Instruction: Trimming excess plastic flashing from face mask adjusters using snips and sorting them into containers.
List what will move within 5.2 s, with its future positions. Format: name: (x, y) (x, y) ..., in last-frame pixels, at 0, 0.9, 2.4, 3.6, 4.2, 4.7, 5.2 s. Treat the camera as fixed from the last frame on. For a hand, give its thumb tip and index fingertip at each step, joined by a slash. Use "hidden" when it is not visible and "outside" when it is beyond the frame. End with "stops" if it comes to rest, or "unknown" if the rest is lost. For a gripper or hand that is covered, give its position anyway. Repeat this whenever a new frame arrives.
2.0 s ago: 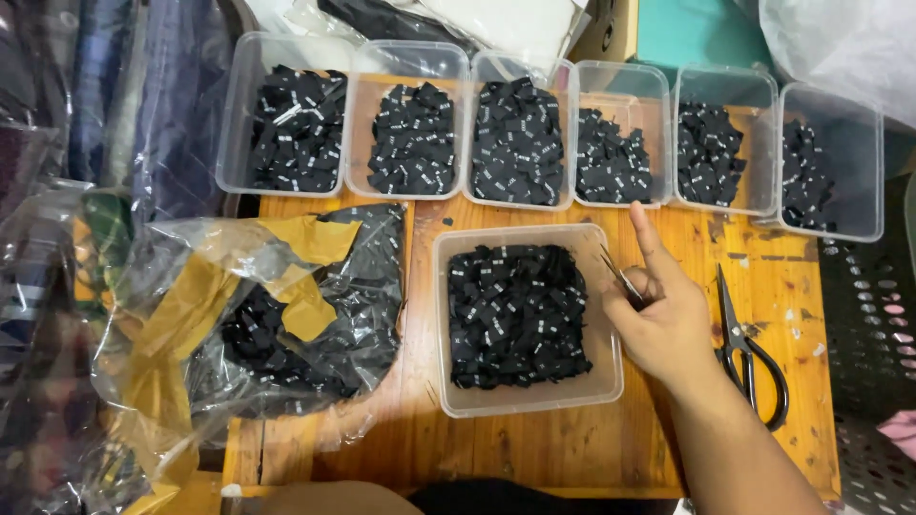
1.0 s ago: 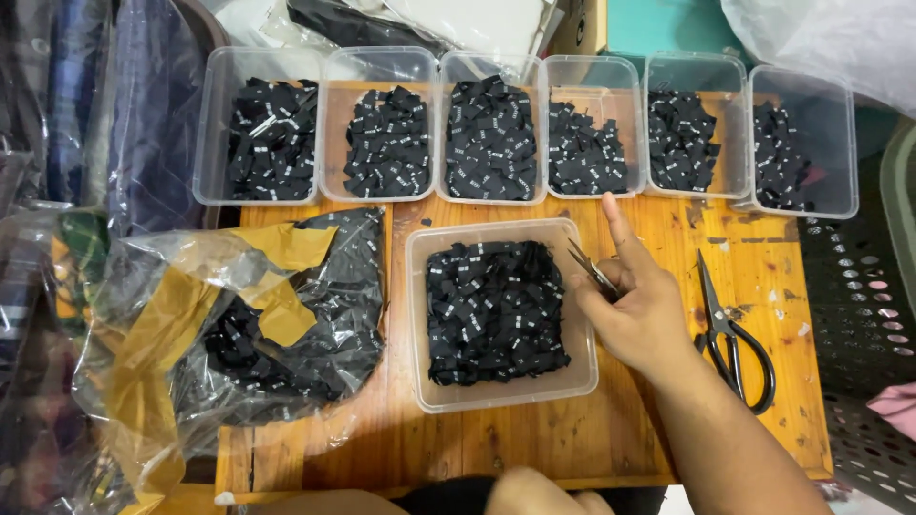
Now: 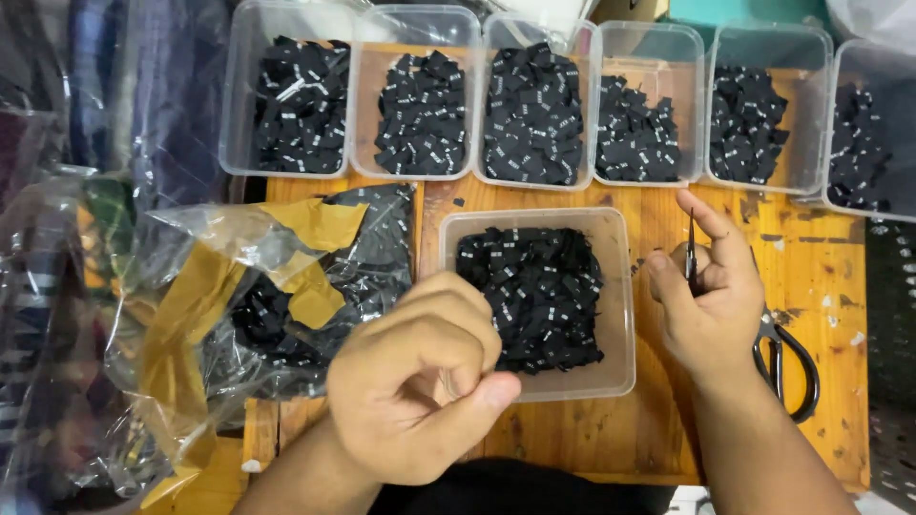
small metal thread snips: (691, 257) (709, 257) (621, 282) (610, 328) (616, 322) (583, 308) (584, 308)
small black mask adjuster: hidden hidden (547, 286) (521, 315) (524, 313) (508, 295) (505, 284)
left hand: (508, 370)/(457, 391) (537, 323)/(539, 319) (499, 309)/(513, 257) (515, 318)/(515, 267) (531, 332)/(539, 292) (510, 303)/(524, 281) (501, 297)/(506, 254)
right hand: (657, 254)/(686, 196) (679, 257)/(704, 205) (559, 303)/(557, 299) (533, 323)/(537, 309) (545, 318)/(552, 316) (597, 320)/(556, 298) (565, 324)/(550, 284)

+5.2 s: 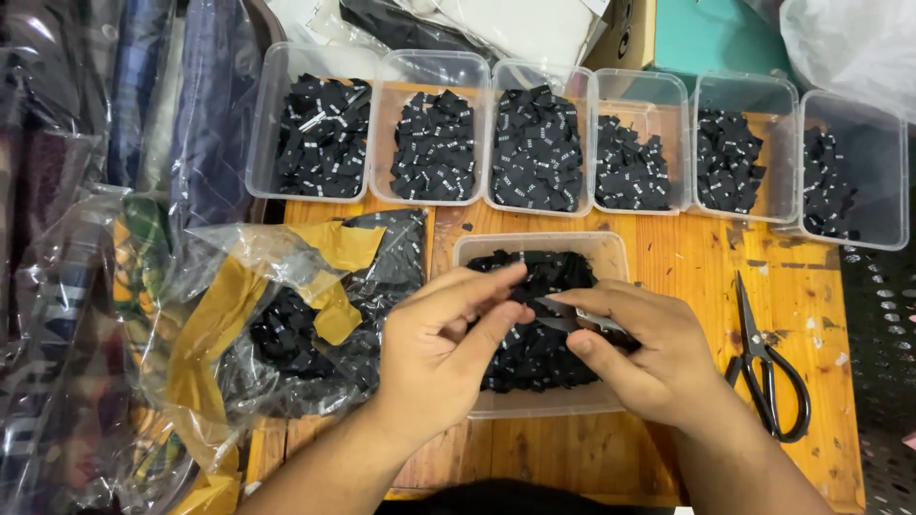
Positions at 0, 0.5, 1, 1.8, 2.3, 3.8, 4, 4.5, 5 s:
small metal thread snips: (590, 322) (579, 325) (576, 332) (572, 334) (571, 333) (592, 304) (593, 298) (622, 271) (635, 257)
small black mask adjuster: (520, 298) (518, 309) (525, 321) (525, 323) (524, 321) (525, 296) (520, 298) (519, 296) hidden
left hand: (516, 310)/(520, 270) (512, 310)/(515, 300) (518, 323)/(519, 315) (524, 326)/(522, 317) (521, 326)/(522, 317) (515, 313)/(517, 283) (508, 311)/(506, 287) (497, 314)/(517, 282) (336, 212)/(329, 154)
right hand: (574, 336)/(557, 301) (567, 339)/(561, 309) (560, 352)/(555, 311) (558, 350)/(553, 316) (557, 349)/(553, 315) (581, 318)/(576, 283) (584, 311)/(581, 278) (629, 292)/(621, 264) (640, 278)/(637, 251)

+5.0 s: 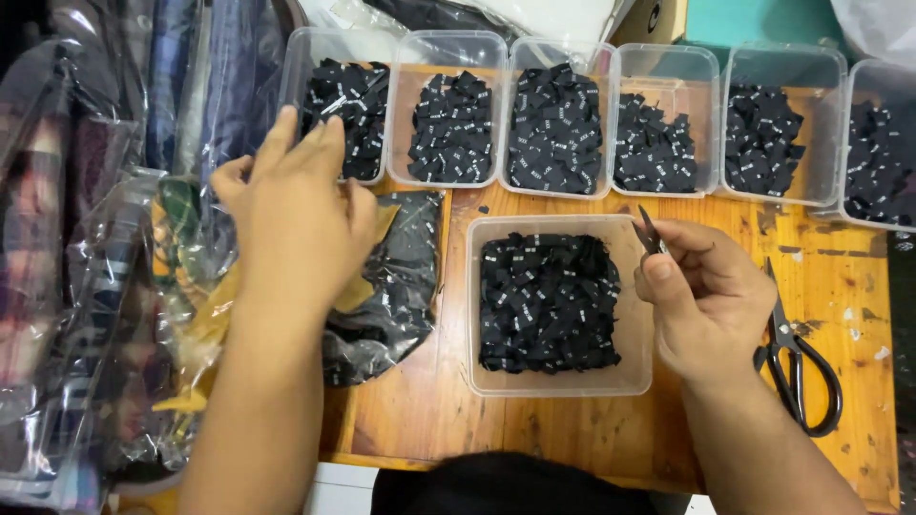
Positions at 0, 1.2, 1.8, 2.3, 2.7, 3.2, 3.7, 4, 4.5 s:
small metal thread snips: (653, 239) (681, 223) (688, 225) (649, 243) (637, 292) (587, 311) (565, 320) stops
small black mask adjuster: hidden hidden (595, 293) (555, 285) (570, 293) (521, 286) (522, 295) stops
left hand: (352, 192)/(347, 134) (606, 296)/(595, 302) (626, 297)/(628, 295) (560, 293)/(550, 272) (554, 298)/(548, 255) (524, 295)/(508, 287) (525, 302)/(506, 250) (525, 307)/(507, 256) (527, 310)/(512, 259)
right hand: (657, 260)/(655, 232) (671, 224)/(672, 200) (675, 225)/(677, 200) (647, 257)/(644, 227) (589, 304)/(585, 288) (582, 326)/(568, 310) (558, 337)/(549, 320) stops

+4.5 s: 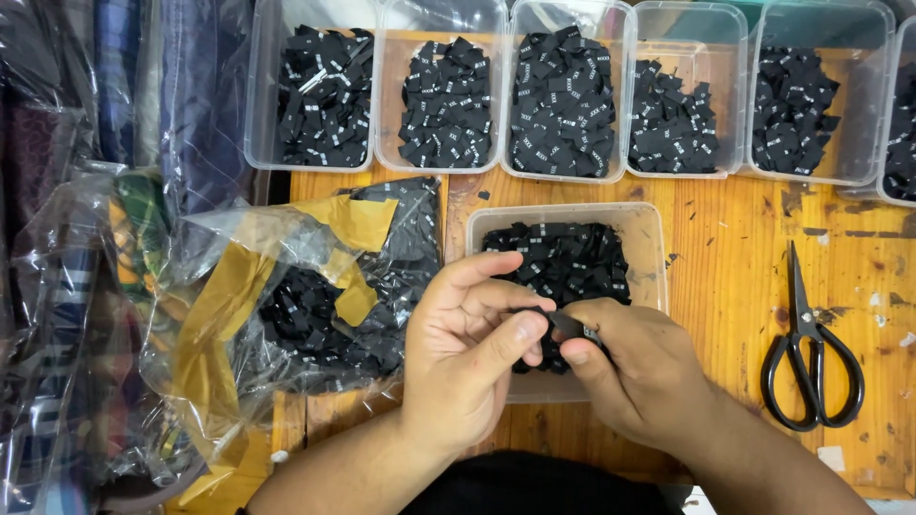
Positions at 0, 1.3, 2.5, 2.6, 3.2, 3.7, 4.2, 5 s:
small metal thread snips: (580, 330) (613, 322) (629, 301) (621, 302) (637, 312) (639, 309) (597, 316) (584, 334)
small black mask adjuster: (531, 310) (548, 315) (564, 322) (554, 319) (570, 312) (570, 315) (542, 305) (543, 320)
left hand: (535, 322)/(516, 261) (555, 327)/(536, 300) (559, 331)/(548, 322) (547, 325)/(534, 324) (562, 326)/(573, 303) (571, 330)/(579, 301) (544, 318)/(542, 311) (542, 324)/(543, 322)
right hand: (574, 351)/(561, 330) (601, 347)/(586, 309) (592, 320)/(580, 324) (588, 318)/(574, 319) (590, 323)/(585, 319) (587, 316)/(587, 321) (607, 333)/(562, 318) (583, 349)/(568, 349)

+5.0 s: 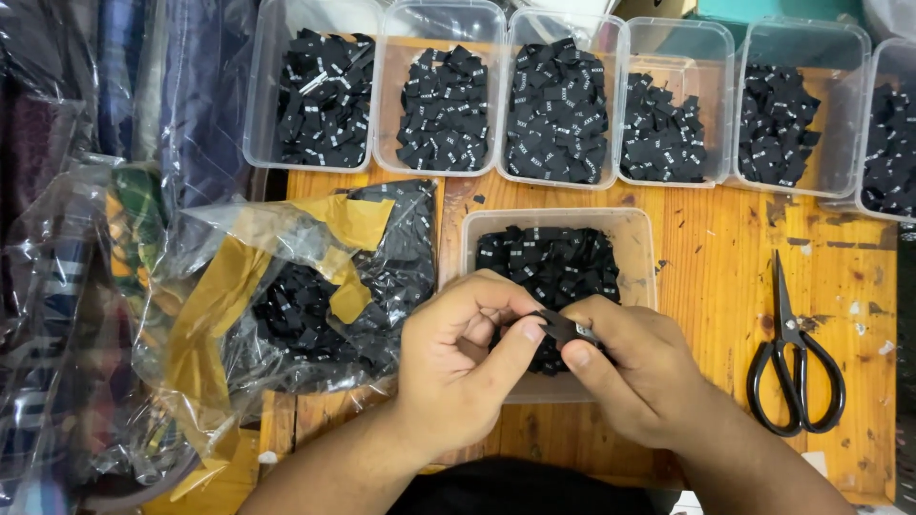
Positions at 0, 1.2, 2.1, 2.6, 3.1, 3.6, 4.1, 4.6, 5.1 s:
small metal thread snips: (575, 332) (577, 330) (576, 331) (577, 332) (578, 330) (578, 330) (578, 330) (580, 326) (594, 295)
small black mask adjuster: (535, 316) (543, 317) (542, 318) (544, 318) (544, 316) (544, 319) (544, 319) (549, 317) (541, 294)
left hand: (535, 320)/(536, 318) (540, 321)/(540, 318) (539, 322)/(538, 316) (543, 322)/(543, 318) (541, 321)/(543, 318) (543, 324)/(545, 321) (544, 324)/(547, 321) (549, 324)/(551, 322) (540, 314)/(544, 282)
right hand: (574, 346)/(559, 348) (575, 345)/(559, 344) (573, 345)/(558, 344) (573, 342)/(561, 347) (576, 343)/(561, 343) (572, 346)/(559, 342) (571, 347)/(559, 340) (578, 337)/(561, 335) (601, 315)/(569, 317)

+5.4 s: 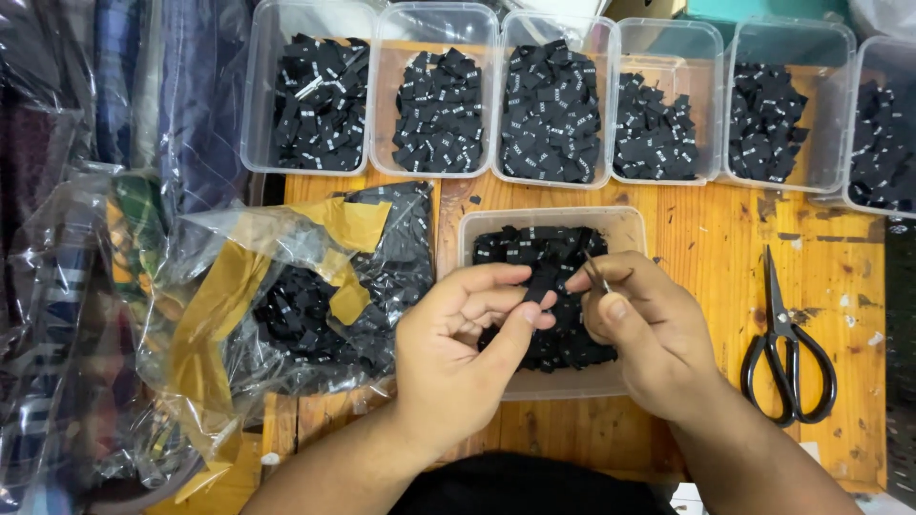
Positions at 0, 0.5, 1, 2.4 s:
small metal thread snips: (600, 282) (624, 300) (608, 305) (576, 321)
small black mask adjuster: (541, 283) (558, 306) (533, 302) (528, 309)
left hand: (533, 308)/(527, 276) (551, 325)/(548, 296) (528, 312)/(529, 297) (523, 314)/(531, 308)
right hand: (610, 300)/(575, 288) (576, 304)/(576, 304) (599, 329)/(568, 291) (564, 333)/(552, 318)

